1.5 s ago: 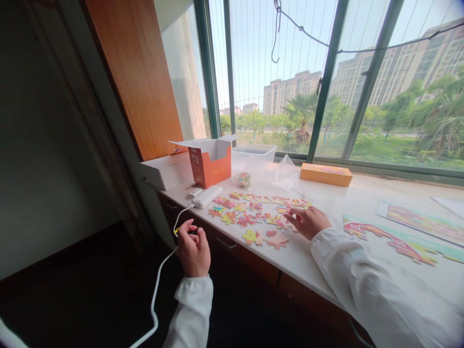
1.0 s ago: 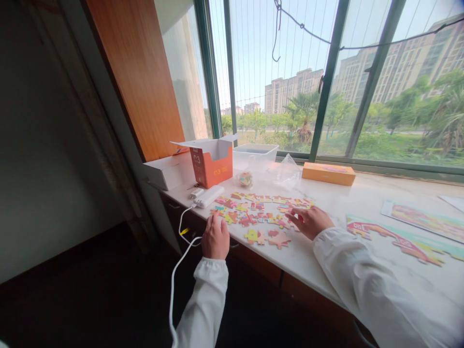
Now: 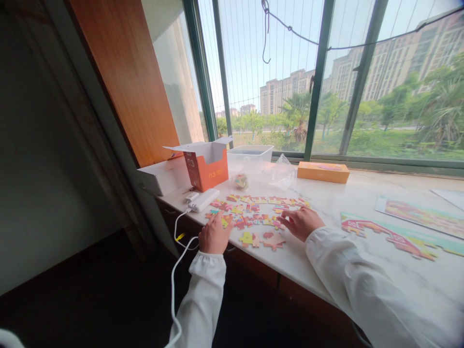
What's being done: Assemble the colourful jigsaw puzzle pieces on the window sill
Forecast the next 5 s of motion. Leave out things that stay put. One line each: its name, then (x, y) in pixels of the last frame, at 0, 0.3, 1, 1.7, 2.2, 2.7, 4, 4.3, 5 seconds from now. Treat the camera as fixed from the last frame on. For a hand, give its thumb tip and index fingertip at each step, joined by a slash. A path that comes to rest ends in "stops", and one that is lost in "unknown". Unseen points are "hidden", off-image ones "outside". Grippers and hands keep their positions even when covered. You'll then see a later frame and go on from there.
left hand: (232, 222)/(224, 213) (229, 221)/(225, 212) (233, 219)/(229, 217) (235, 201)/(234, 199) (234, 191)/(233, 188) unknown
right hand: (278, 217)/(283, 222) (275, 219)/(281, 225) (273, 224)/(272, 218) (273, 221)/(274, 217) (267, 223)/(268, 219) (302, 210)/(301, 209) (294, 208)/(298, 207) (310, 205)/(311, 205) (289, 213)/(287, 212)

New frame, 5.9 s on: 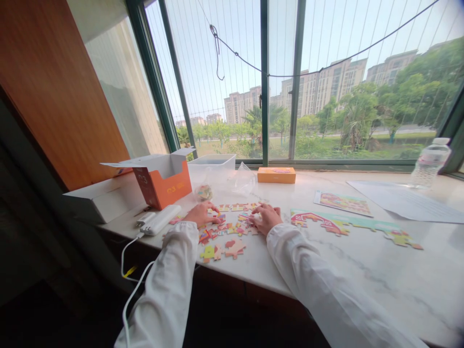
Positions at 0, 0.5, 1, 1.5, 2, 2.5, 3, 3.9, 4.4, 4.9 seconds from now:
red and blue jigsaw piece: (250, 219) (244, 212) (245, 206) (244, 206) (250, 213) (255, 214) (256, 216) (258, 217) (257, 214) hidden
left hand: (221, 221)/(218, 213) (221, 219)/(218, 212) (214, 196)/(211, 198) (243, 215)/(239, 202) (240, 223)/(240, 219) (245, 233)/(246, 233) (247, 234)/(245, 234) (248, 234)/(245, 234) (248, 236)/(246, 229) (249, 274)/(250, 258)
right hand: (250, 219)/(252, 216) (246, 222)/(249, 211) (249, 206)/(250, 203) (250, 207)/(249, 203) (251, 210)/(250, 207) (254, 212)/(253, 211) (254, 217)/(252, 216) (255, 218)/(255, 219) (254, 213)/(254, 215) (235, 233)/(237, 233)

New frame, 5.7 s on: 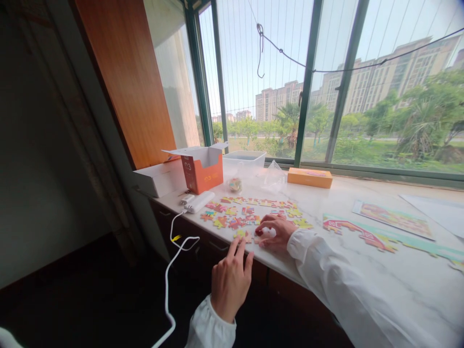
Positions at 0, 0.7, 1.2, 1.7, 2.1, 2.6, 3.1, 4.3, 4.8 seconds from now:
red jigsaw piece with blue patch and yellow stripe: (232, 212) (232, 212) (232, 212) (232, 212) (233, 214) (254, 221) (252, 221) hidden hidden
left hand: (251, 254)/(248, 239) (251, 254)/(248, 239) (246, 249)/(244, 234) (236, 227)/(235, 217) (233, 221)/(231, 207) (250, 230)/(252, 210) (249, 232)/(249, 211) unknown
right hand: (259, 246)/(256, 234) (260, 247)/(256, 234) (261, 246)/(257, 233) (259, 234)/(259, 231) (259, 228)/(259, 227) (258, 235)/(255, 214) (258, 236)/(256, 218) unknown

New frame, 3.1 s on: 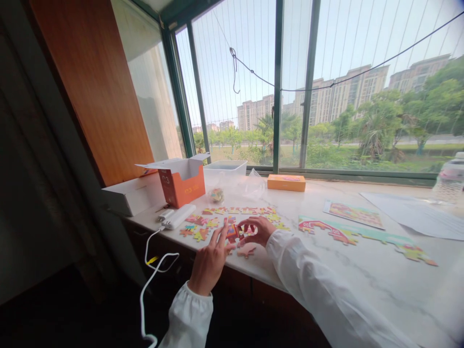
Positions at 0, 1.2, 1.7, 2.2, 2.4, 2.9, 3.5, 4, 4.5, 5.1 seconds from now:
red jigsaw piece with blue patch and yellow stripe: (232, 232) hidden hidden outside outside outside (310, 231) stops

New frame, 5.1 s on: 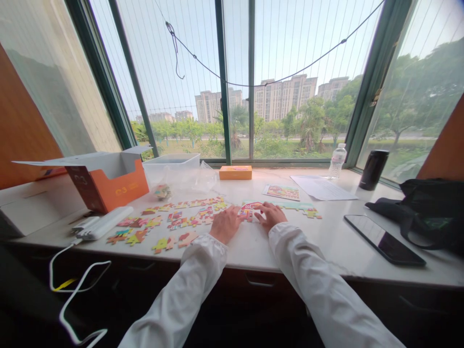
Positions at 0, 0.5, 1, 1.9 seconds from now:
left hand: (244, 217)/(242, 210) (244, 216)/(244, 213) (238, 214)/(239, 213) (221, 237)/(224, 233)

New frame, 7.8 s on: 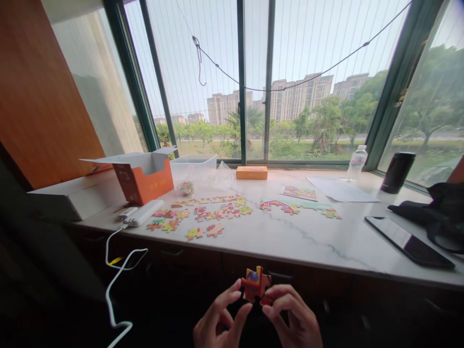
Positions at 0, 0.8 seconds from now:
left hand: (247, 307)/(237, 298) (251, 310)/(238, 285)
right hand: (267, 310)/(271, 322) (269, 314)/(277, 331)

